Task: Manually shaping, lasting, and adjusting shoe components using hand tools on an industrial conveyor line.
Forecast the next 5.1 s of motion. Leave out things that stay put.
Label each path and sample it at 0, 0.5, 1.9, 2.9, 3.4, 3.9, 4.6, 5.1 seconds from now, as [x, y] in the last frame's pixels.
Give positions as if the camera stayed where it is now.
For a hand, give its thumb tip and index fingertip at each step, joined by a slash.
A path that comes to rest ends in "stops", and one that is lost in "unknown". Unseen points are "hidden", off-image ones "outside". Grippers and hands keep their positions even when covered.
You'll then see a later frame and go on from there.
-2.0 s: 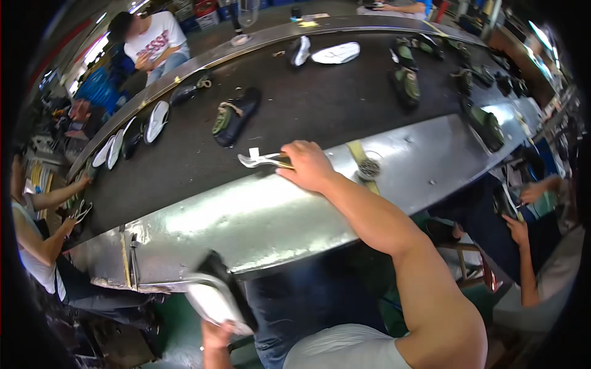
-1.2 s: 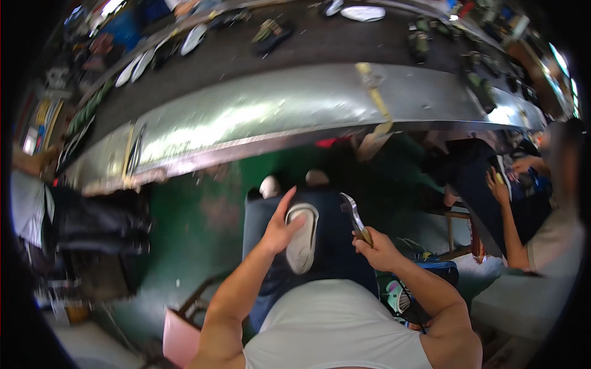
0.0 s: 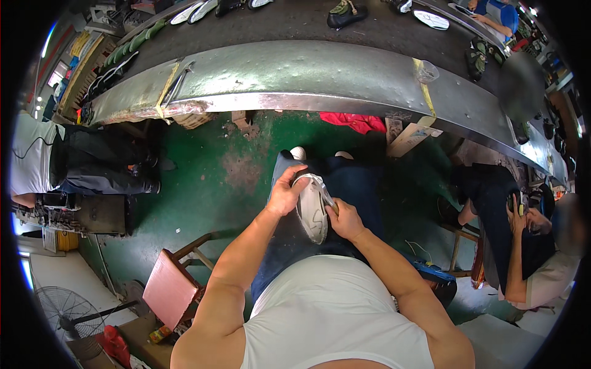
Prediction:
metal lasting pliers: [326, 196] [317, 199] [371, 199] [374, 209] [375, 206] [353, 223] [356, 207] [366, 193]
black shoe with white insole: [312, 210] [306, 211] [340, 213] [336, 214] [342, 216] [345, 219] [342, 210] [345, 210]
left hand: [308, 180]/[308, 168] [298, 184]/[299, 169] [338, 228]/[323, 181] [327, 209]/[327, 207] [334, 233]/[336, 209] [324, 213]/[332, 207] [327, 207]/[327, 195] [340, 217]/[345, 194]
right hand: [327, 208]/[331, 201] [324, 214]/[327, 209] [360, 223]/[360, 212] [361, 230]/[370, 224] [370, 227]/[376, 223] [370, 241]/[374, 234] [366, 222]/[368, 211] [366, 214]/[371, 213]

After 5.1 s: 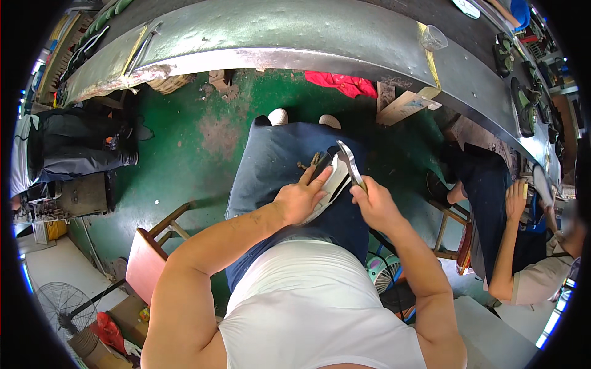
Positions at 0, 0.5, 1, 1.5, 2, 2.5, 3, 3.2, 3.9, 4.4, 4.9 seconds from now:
metal lasting pliers: [352, 167] [345, 180] [372, 193] [344, 201] [338, 199] [343, 197] [340, 203] [344, 190] [346, 170] [338, 190] [365, 200]
black shoe with white insole: [327, 184] [320, 187] [314, 171] [319, 190] [326, 196] [327, 193] [324, 189] [324, 188] [326, 189] [324, 190] [317, 191]
left hand: [321, 193]/[328, 166] [308, 199]/[300, 184] [308, 187]/[303, 141] [310, 196]/[305, 182] [313, 191]/[306, 194] [310, 190]/[309, 182] [319, 195]/[308, 169] [318, 193]/[308, 168] [323, 198]/[330, 173] [318, 208]/[306, 175] [301, 194]/[315, 182]
right hand: [351, 192]/[356, 190] [344, 200]/[348, 200] [369, 208]/[363, 212] [355, 231]/[354, 221] [351, 220]/[352, 217] [359, 219]/[366, 214] [349, 217]/[351, 209] [351, 206]/[355, 205] [349, 183]/[355, 195] [344, 204]/[354, 207] [359, 211]/[355, 221]

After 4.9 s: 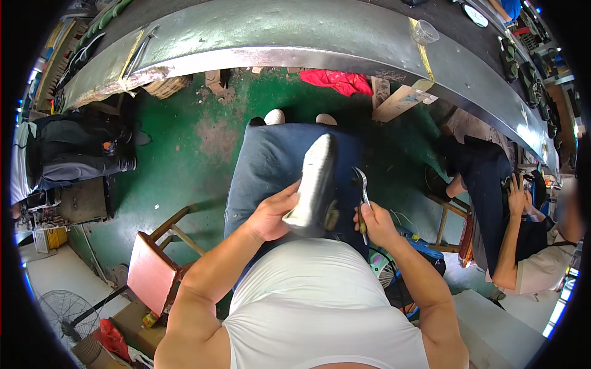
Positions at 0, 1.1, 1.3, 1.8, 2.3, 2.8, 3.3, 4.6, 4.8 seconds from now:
metal lasting pliers: [364, 196] [346, 187] stops
black shoe with white insole: [316, 186] [305, 158] [328, 124] outside [425, 4] stops
left hand: [300, 189]/[313, 177] [290, 156]/[315, 147] [305, 119]/[319, 104] [298, 40]/[290, 29] [294, 44]/[287, 31] [296, 45]/[288, 31] outside outside outside
right hand: [359, 205]/[355, 216] [313, 222]/[332, 158] [318, 204]/[337, 133] outside [372, 11]/[381, 9] [377, 6]/[405, 6] [367, 4]/[377, 1] [362, 15]/[371, 6] [357, 11]/[368, 5]

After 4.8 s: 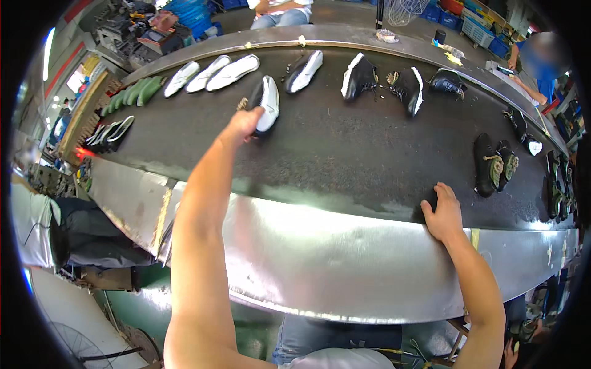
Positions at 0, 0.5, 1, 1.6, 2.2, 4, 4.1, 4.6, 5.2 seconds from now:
metal lasting pliers: [371, 348] [371, 348] outside outside [355, 352] [384, 350] [379, 354] [383, 352] [378, 338]
black shoe with white insole: [264, 105] [251, 315] outside outside outside outside outside outside outside
left hand: [267, 107]/[262, 124] [267, 317]/[270, 290] outside/[328, 357] outside/[338, 346] [325, 364]/[328, 347] outside outside outside outside
right hand: [428, 204]/[440, 188] [422, 216]/[434, 206] outside outside outside outside outside outside outside/[368, 365]

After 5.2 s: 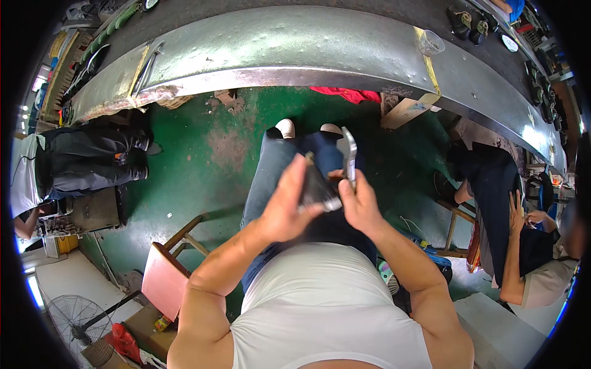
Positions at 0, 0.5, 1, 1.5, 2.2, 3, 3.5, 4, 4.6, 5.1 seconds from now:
metal lasting pliers: [350, 161] [353, 202] [342, 204] [335, 193] [331, 169] [372, 195] [362, 191] [342, 209] [332, 211] [348, 200]
black shoe with white insole: [316, 187] [329, 195] [328, 196] [321, 188] [323, 191] [325, 175] [325, 188] [324, 196] [326, 192] [332, 188]
left hand: [311, 204]/[293, 157] [311, 202]/[307, 195] [309, 196]/[313, 191] [312, 190]/[306, 170] [317, 196]/[303, 171] [291, 150]/[320, 150] [331, 184]/[312, 168] [307, 213]/[322, 181] [304, 187]/[308, 182] [321, 198]/[320, 178]
right hand: [342, 183]/[340, 175] [355, 225]/[356, 219] [351, 222]/[358, 219] [343, 208]/[349, 203] [337, 186]/[345, 192] [373, 198]/[363, 206] [360, 213]/[359, 208] [356, 224]/[358, 214] [346, 223]/[349, 216] [354, 218]/[357, 213]

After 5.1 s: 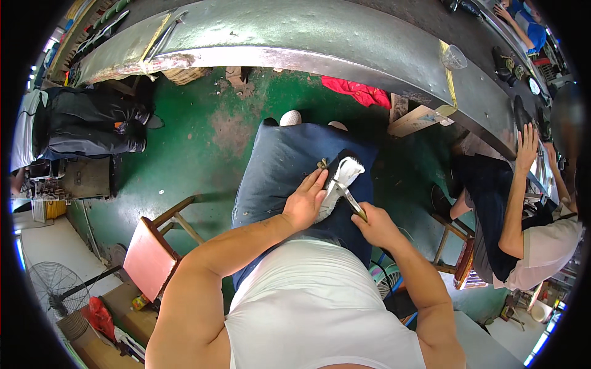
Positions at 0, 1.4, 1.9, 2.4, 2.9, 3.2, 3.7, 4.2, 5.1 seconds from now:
metal lasting pliers: [350, 198] [377, 163] [389, 28] [381, 25] [382, 24] [381, 27] [375, 20] [382, 26] [368, 190]
black shoe with white insole: [336, 184] [372, 212] [340, 46] outside outside stops
black shoe with white insole: hidden hidden outside outside outside outside outside [291, 149] [308, 186]
left hand: [323, 193]/[325, 172] [345, 233]/[379, 182] [345, 53]/[338, 41] outside outside outside outside [280, 172]/[275, 135] [311, 174]/[312, 138]
right hand: [354, 217]/[358, 213] [363, 202]/[355, 182] [388, 43]/[398, 41] [380, 23]/[389, 32] [381, 29]/[388, 31] [380, 32]/[387, 30] [375, 26]/[380, 26] [383, 36]/[393, 32] [360, 216]/[356, 207]

